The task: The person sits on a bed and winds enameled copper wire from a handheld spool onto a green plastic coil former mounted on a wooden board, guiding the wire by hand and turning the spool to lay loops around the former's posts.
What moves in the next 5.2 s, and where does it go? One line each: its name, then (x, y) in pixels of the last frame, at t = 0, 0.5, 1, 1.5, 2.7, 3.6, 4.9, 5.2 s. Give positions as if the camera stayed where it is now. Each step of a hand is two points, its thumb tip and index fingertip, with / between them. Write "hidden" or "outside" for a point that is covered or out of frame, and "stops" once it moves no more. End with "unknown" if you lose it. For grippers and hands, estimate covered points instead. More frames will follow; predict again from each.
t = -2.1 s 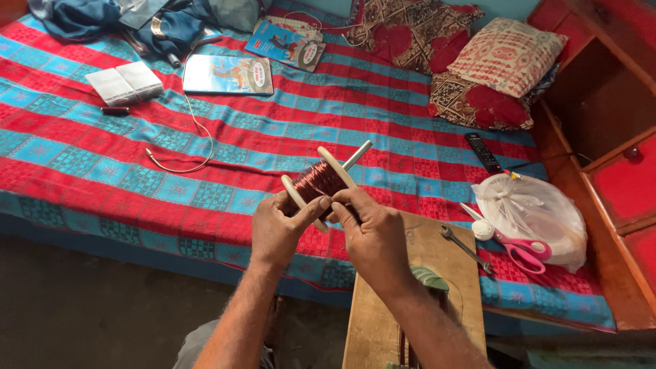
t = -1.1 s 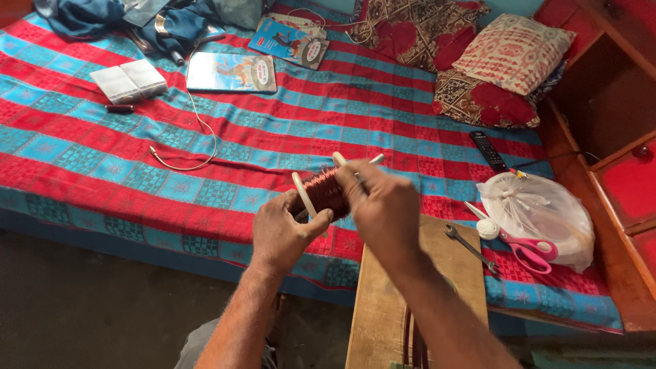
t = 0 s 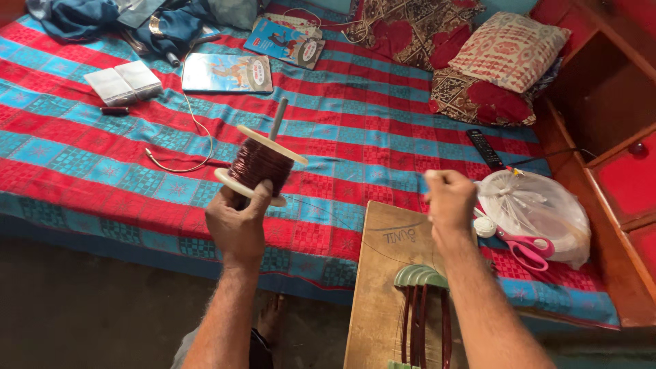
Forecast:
spool of copper wire on a metal rod: (260, 166) (260, 166) (264, 164) (262, 164) (298, 179) (328, 188) (328, 200) (335, 206)
left hand: (266, 182)/(263, 175) (263, 180)/(255, 174) (262, 180)/(258, 176) (270, 183)/(263, 173) (296, 190)/(280, 178) (321, 200)/(305, 184) (307, 215)/(306, 205) (311, 218)/(309, 210)
right hand: (427, 174)/(424, 179) (425, 266)/(429, 228) (447, 281)/(447, 290) (399, 280)/(400, 274) outside (461, 298)/(467, 303) (356, 195)/(373, 205) (367, 172)/(378, 187)

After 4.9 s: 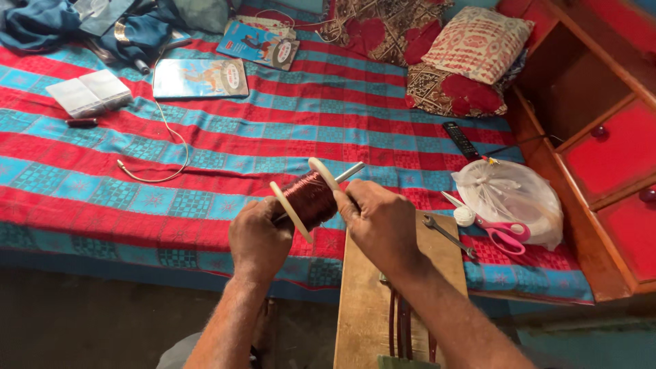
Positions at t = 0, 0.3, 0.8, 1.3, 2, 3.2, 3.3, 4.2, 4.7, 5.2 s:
spool of copper wire on a metal rod: (309, 200) (317, 206) (258, 176) (177, 172) (174, 172) (228, 172) (240, 171) (395, 219) (375, 206) (369, 202)
left hand: (289, 217)/(288, 207) (293, 219)/(292, 212) (255, 189)/(242, 177) (199, 184)/(181, 184) (195, 181)/(179, 182) (233, 185)/(216, 180) (244, 185)/(227, 180) (377, 232)/(372, 220) (365, 222)/(357, 210) (360, 217)/(355, 204)
right hand: (335, 193)/(352, 202) (345, 170)/(357, 184) (374, 141)/(378, 160) (344, 204)/(349, 185) (379, 263)/(382, 265) outside outside outside (488, 336)/(473, 345) (486, 315)/(480, 331)

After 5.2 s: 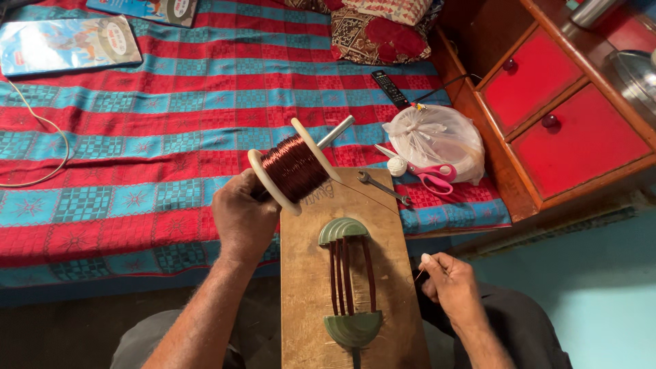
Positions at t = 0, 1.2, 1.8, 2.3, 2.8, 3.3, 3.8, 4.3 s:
spool of copper wire on a metal rod: (293, 168) (287, 164) (291, 167) (290, 167) (287, 168) (279, 161) (280, 161) (263, 154)
left hand: (286, 185)/(278, 172) (280, 184)/(273, 170) (281, 186)/(272, 176) (282, 186)/(275, 172) (276, 186)/(270, 171) (271, 182)/(265, 170) (271, 181)/(263, 175) (254, 175)/(241, 167)
right hand: (423, 254)/(420, 269) (417, 269)/(413, 265) (411, 258)/(410, 265) (419, 261)/(429, 259) (399, 211)/(414, 210) (425, 224)/(433, 184) (387, 323)/(391, 303) (406, 286)/(401, 291)

